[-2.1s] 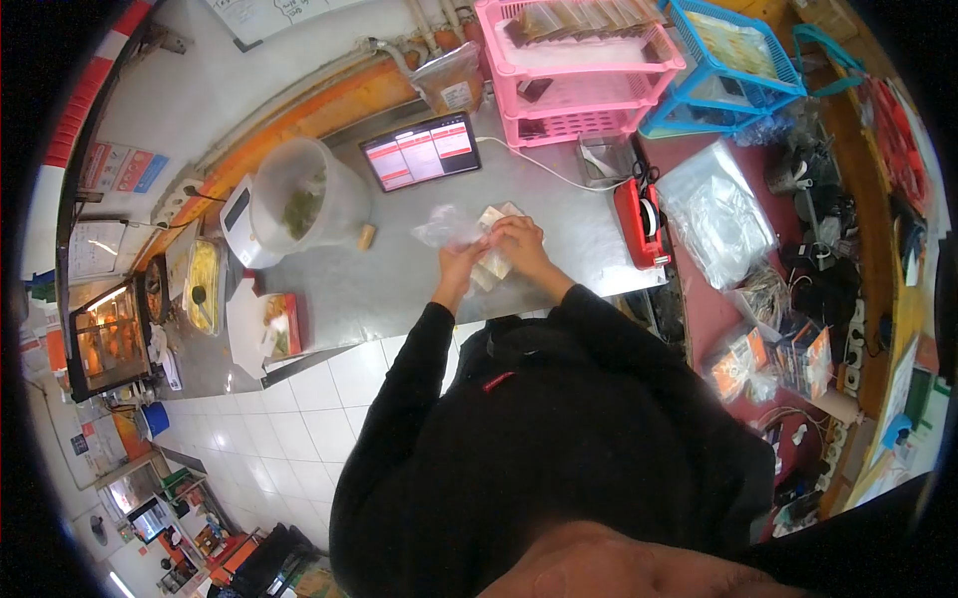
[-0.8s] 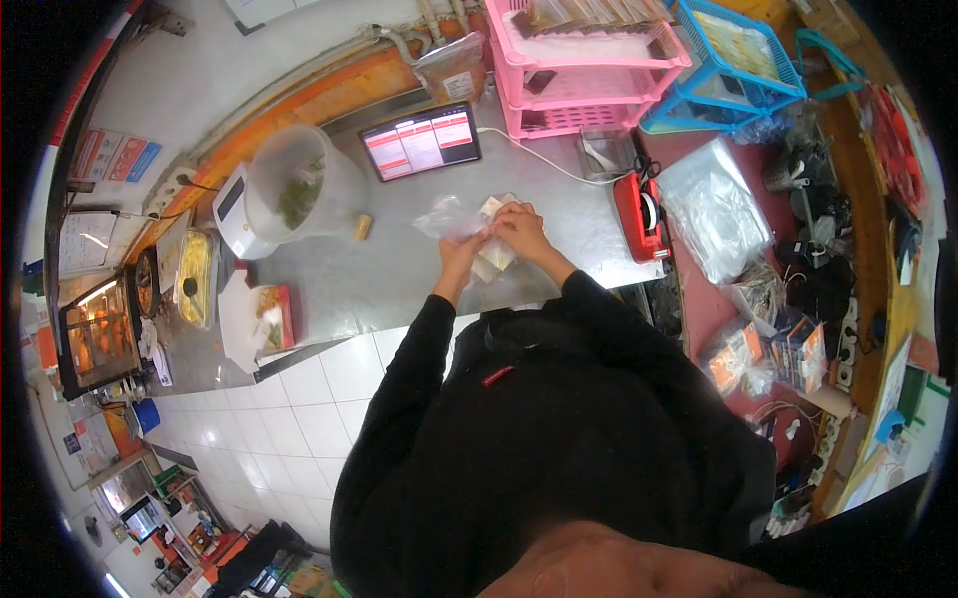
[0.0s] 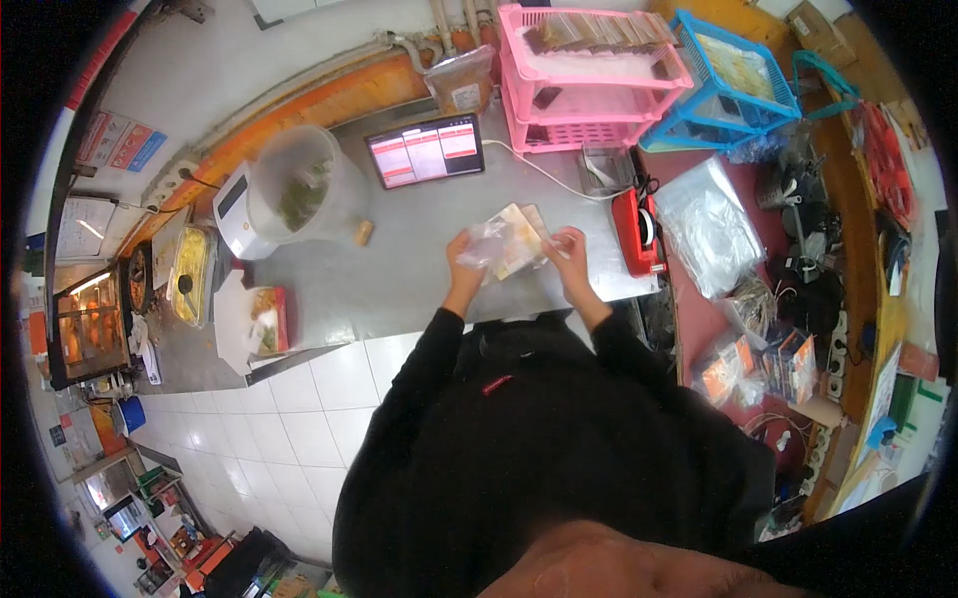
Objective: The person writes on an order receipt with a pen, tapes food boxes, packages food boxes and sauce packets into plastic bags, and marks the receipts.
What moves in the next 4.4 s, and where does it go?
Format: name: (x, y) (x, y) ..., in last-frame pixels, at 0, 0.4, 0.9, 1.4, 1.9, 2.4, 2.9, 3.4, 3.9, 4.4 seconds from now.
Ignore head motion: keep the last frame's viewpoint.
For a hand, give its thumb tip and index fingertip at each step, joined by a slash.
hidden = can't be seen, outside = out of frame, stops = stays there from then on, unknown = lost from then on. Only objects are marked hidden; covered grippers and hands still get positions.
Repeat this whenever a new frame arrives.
clear plastic bag of food boxes: (506, 242) (518, 239) (489, 261) (447, 259) (440, 238) (513, 222) (506, 222) (505, 220) (500, 215) (546, 287)
left hand: (492, 244)/(490, 237) (521, 282)/(517, 278) (463, 334)/(464, 340) (401, 333)/(399, 354) (403, 300)/(406, 305) (420, 181)/(401, 163) (413, 195)/(397, 183) (415, 191)/(398, 177) (411, 224)/(395, 212) (487, 337)/(482, 328)
right hand: (545, 244)/(548, 234) (567, 255)/(550, 213) (579, 281)/(565, 202) (552, 285)/(539, 206) (532, 250)/(511, 202) (512, 232)/(521, 220) (513, 245)/(525, 220) (510, 242)/(522, 219) (503, 236)/(517, 214) (582, 316)/(578, 311)

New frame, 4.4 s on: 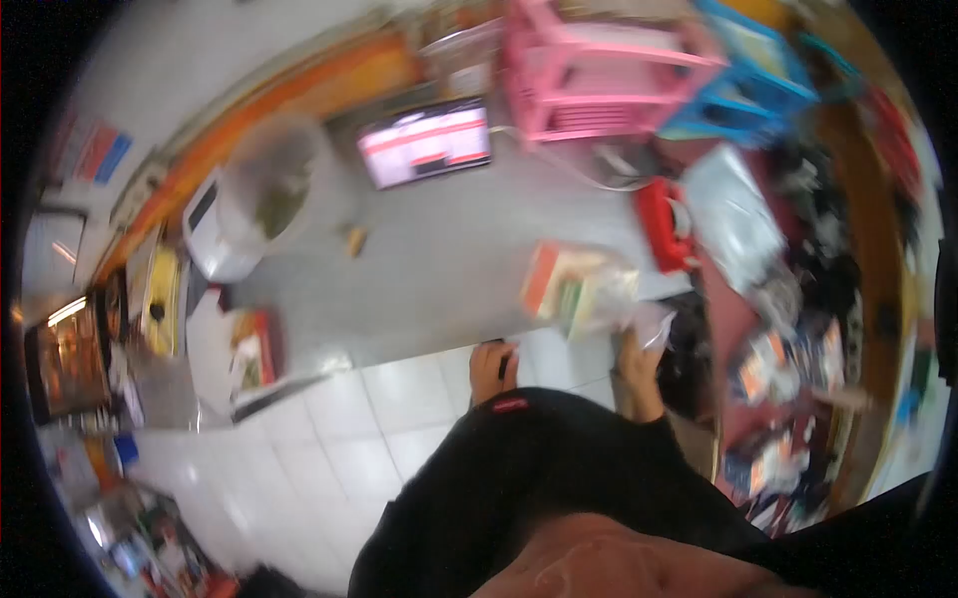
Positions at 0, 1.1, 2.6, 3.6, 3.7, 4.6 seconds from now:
clear plastic bag of food boxes: (587, 292) (737, 574) (793, 477) hidden hidden hidden
open takeaway box of rice and chicken: (247, 348) (247, 348) (247, 348) (247, 348) (243, 353) (495, 285)
left hand: (519, 357)/(511, 346) (619, 449)/(610, 441) (791, 441)/(796, 424) (270, 389)/(271, 397) (249, 387)/(253, 395) (487, 338)/(473, 327)
right hand: (632, 322)/(626, 317) (749, 581)/(746, 574) (785, 487)/(796, 476) (591, 350)/(603, 324) (546, 315)/(554, 290) (649, 232)/(651, 220)

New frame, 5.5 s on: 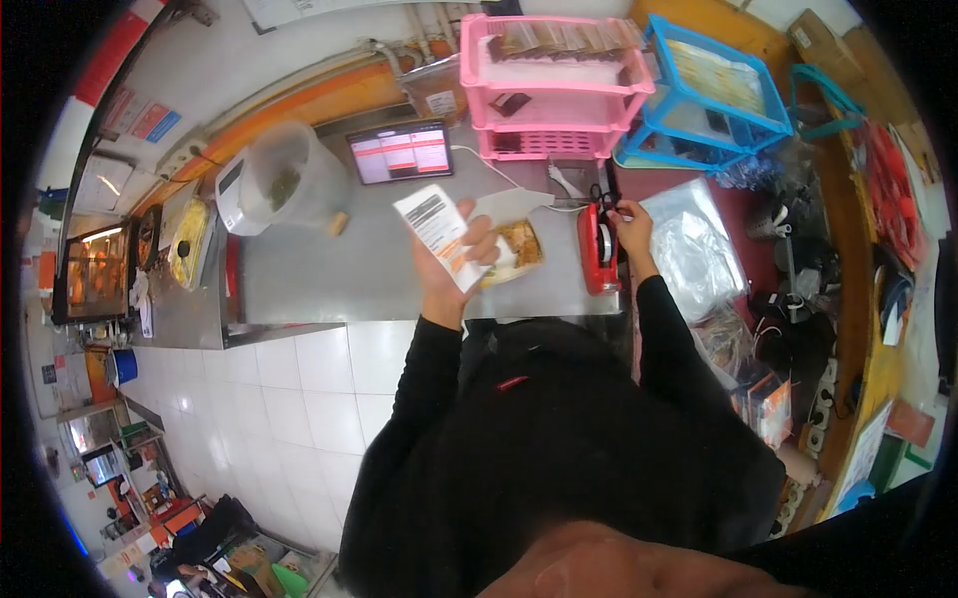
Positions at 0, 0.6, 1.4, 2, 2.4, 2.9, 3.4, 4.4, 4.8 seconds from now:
order receipt with orange highlights: (442, 236) (401, 245) (350, 264) (374, 250) (389, 236) (349, 239) (333, 237) (382, 243) (384, 241)
black pen: (618, 211) (510, 265) (480, 272) (493, 274) (490, 268) (553, 251) (579, 244) (496, 303) (519, 298)
left hand: (422, 216)/(463, 212) (371, 235)/(469, 149) (317, 266)/(422, 169) (347, 248)/(442, 164) (375, 227)/(417, 158) (310, 216)/(371, 159) (288, 229)/(347, 159) (345, 219)/(402, 188) (346, 213)/(403, 182)
right hand: (610, 213)/(617, 204) (466, 292)/(471, 273) (427, 294)/(444, 281) (441, 288)/(449, 277) (441, 287)/(456, 287) (568, 216)/(498, 225) (554, 226)/(542, 215) (419, 287)/(425, 281) (442, 280)/(445, 273)

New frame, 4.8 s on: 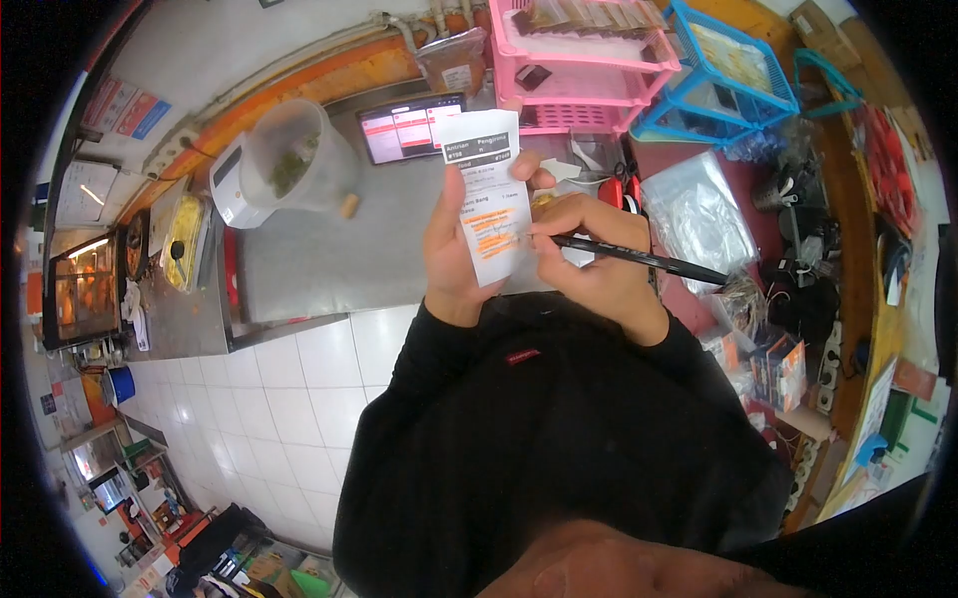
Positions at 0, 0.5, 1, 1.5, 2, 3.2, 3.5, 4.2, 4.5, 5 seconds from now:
clear plastic bag of food boxes: hidden hidden (733, 472) (727, 481) (780, 560) (820, 583) (824, 561) hidden hidden hidden
order receipt with orange highlights: (488, 196) (524, 185) (611, 258) (719, 451) hidden (716, 470) (713, 467) (738, 556) (667, 518) (554, 320)
black pen: (629, 256) (614, 285) (712, 474) (714, 488) (738, 595) hidden hidden (746, 514) (722, 484) (695, 262)
left hand: (440, 165)/(512, 132) (488, 158)/(551, 135) (610, 226)/(646, 224) (737, 436)/(738, 444) (746, 489)/(740, 499) (731, 457)/(736, 455) (724, 458)/(729, 450) (744, 562)/(785, 526) (661, 525)/(741, 471) (515, 285)/(623, 233)
right hand: (542, 241)/(549, 232) (542, 263)/(551, 256) (728, 473)/(726, 484) (726, 493)/(726, 494) (752, 581)/(743, 591) outside (825, 576)/(822, 576) (749, 506)/(748, 500) (718, 457)/(716, 449) (676, 243)/(676, 246)

